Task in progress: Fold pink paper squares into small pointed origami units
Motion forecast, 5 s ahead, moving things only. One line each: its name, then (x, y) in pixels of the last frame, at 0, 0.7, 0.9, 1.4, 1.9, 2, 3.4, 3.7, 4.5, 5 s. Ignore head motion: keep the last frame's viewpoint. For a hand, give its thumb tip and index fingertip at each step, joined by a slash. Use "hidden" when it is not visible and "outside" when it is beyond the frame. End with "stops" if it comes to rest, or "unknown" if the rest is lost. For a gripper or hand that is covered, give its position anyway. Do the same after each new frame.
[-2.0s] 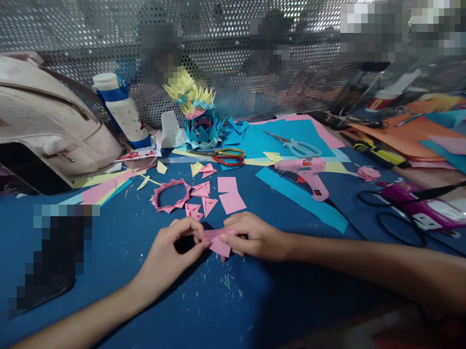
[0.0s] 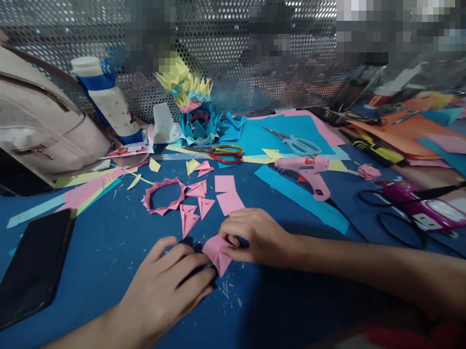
small pink paper square: (217, 253) (219, 248) (222, 250) (224, 253) (223, 254) (223, 254) (218, 238) (221, 243) (222, 243) (231, 263)
left hand: (213, 276)/(218, 272) (209, 274)/(220, 261) (212, 279)/(221, 262) (214, 278)/(220, 257) (209, 272)/(218, 256) (209, 272)/(218, 256) (200, 283)/(214, 246) (199, 277)/(214, 249) (195, 267)/(216, 250) (202, 298)/(220, 276)
right hand: (221, 248)/(232, 245) (226, 243)/(236, 245) (230, 245)/(228, 244) (227, 241)/(232, 245) (223, 241)/(220, 244) (223, 242)/(220, 245) (229, 236)/(230, 237) (228, 238)/(232, 241) (224, 231)/(225, 234) (224, 241)/(233, 245)

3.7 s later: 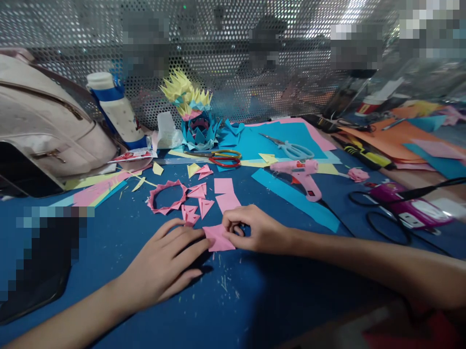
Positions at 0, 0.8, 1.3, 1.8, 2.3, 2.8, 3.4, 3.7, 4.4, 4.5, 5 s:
small pink paper square: (219, 238) (220, 239) (229, 256) (228, 253) (227, 254) (224, 247) (224, 248) (224, 246) (218, 248) (218, 248) (214, 245)
left hand: (200, 268)/(213, 244) (195, 260)/(215, 245) (202, 285)/(218, 267) (220, 303)/(228, 271) (218, 291)/(223, 264) (216, 283)/(218, 254) (212, 280)/(218, 254) (213, 284)/(222, 257) (213, 292)/(221, 261) (214, 292)/(222, 263) (214, 291)/(224, 265)
right hand: (226, 234)/(230, 237) (222, 229)/(223, 231) (222, 237)/(231, 242) (220, 252)/(229, 242) (225, 242)/(221, 240) (231, 236)/(225, 239) (228, 235)/(221, 237) (224, 234)/(218, 234) (227, 252)/(226, 250) (226, 254)/(226, 252) (219, 250)/(220, 246)

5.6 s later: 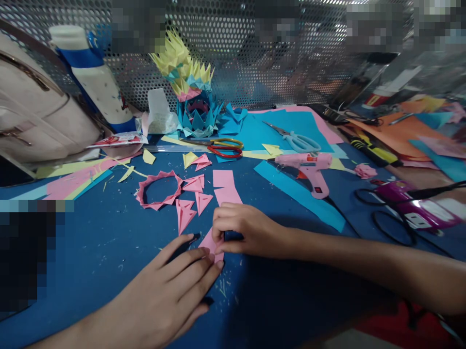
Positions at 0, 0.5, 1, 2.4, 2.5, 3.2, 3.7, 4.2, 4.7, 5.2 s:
small pink paper square: (212, 246) (212, 246) (211, 247) (211, 248) (211, 248) (214, 247) (215, 247) (218, 251) (227, 258) (225, 249)
left hand: (215, 301)/(226, 266) (213, 296)/(226, 265) (212, 294)/(224, 266) (212, 320)/(222, 271) (215, 319)/(224, 271) (213, 315)/(224, 270) (212, 310)/(223, 271) (220, 301)/(233, 277) (219, 293)/(236, 278) (199, 284)/(222, 268)
right hand: (214, 248)/(218, 243) (213, 248)/(218, 244) (212, 247)/(217, 244) (213, 245)/(219, 245) (213, 245)/(219, 245) (225, 247)/(222, 243) (235, 245)/(229, 243) (222, 235)/(212, 234) (221, 251)/(218, 248) (230, 238)/(221, 236)

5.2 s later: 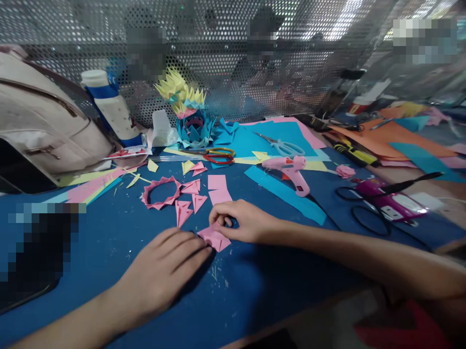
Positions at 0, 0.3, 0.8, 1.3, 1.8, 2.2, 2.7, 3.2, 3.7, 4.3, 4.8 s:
left hand: (192, 261)/(212, 251) (208, 274)/(215, 246) (207, 271)/(210, 241) (207, 271)/(212, 240) (206, 271)/(211, 239) (207, 270)/(210, 241) (207, 270)/(212, 244) (207, 275)/(213, 242) (207, 272)/(212, 241) (207, 274)/(218, 245) (206, 273)/(221, 247)
right hand: (221, 230)/(213, 228) (216, 226)/(215, 226) (218, 231)/(213, 232) (219, 231)/(213, 234) (220, 233)/(217, 238) (220, 233)/(218, 237) (222, 234)/(219, 238) (224, 238)/(215, 237) (224, 239)/(222, 235) (227, 240)/(226, 237) (228, 233)/(226, 235)

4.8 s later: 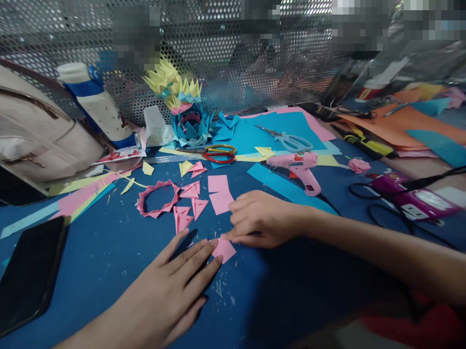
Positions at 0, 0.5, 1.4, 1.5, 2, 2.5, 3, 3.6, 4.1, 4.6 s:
small pink paper square: (224, 250) (223, 250) (226, 267) (225, 267) (226, 268) (226, 269) (227, 268) (225, 266) (226, 272) (227, 271)
left hand: (210, 293)/(225, 261) (200, 274)/(219, 260) (224, 331)/(230, 283) (226, 333)/(230, 282) (219, 329)/(220, 274) (219, 327)/(220, 274) (223, 323)/(220, 275) (219, 316)/(220, 277) (217, 314)/(220, 277) (219, 320)/(221, 278)
right hand: (233, 246)/(231, 246) (220, 233)/(219, 236) (216, 256)/(210, 256) (217, 258)/(211, 254) (225, 250)/(223, 256) (231, 253)/(221, 257) (238, 268)/(232, 263) (233, 256)/(226, 249) (225, 263)/(225, 260) (230, 263)/(223, 261)

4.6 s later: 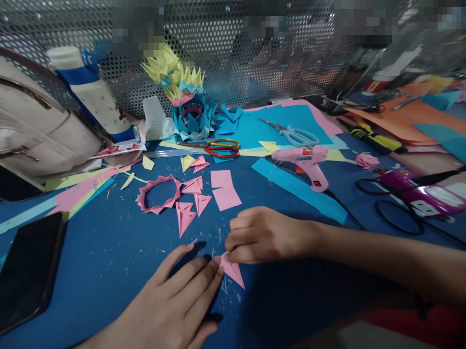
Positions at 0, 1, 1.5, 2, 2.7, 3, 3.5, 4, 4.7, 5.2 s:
small pink paper square: (232, 269) (232, 269) (231, 266) (231, 266) (229, 264) (230, 267) (222, 258) stops
left hand: (225, 319)/(226, 275) (220, 306)/(233, 278) (208, 297)/(233, 283) (221, 312)/(238, 283) (234, 336)/(244, 300) (234, 331)/(241, 296) (227, 323)/(230, 291) (224, 311)/(230, 276) (224, 313)/(235, 282) (231, 311)/(237, 276)
right hand: (236, 260)/(228, 258) (234, 266)/(224, 258) (232, 260)/(227, 249) (232, 266)/(226, 253) (236, 266)/(226, 256) (237, 271)/(227, 264) (235, 270)/(234, 267) (238, 258)/(234, 258) (240, 262)/(236, 260) (232, 260)/(233, 256)

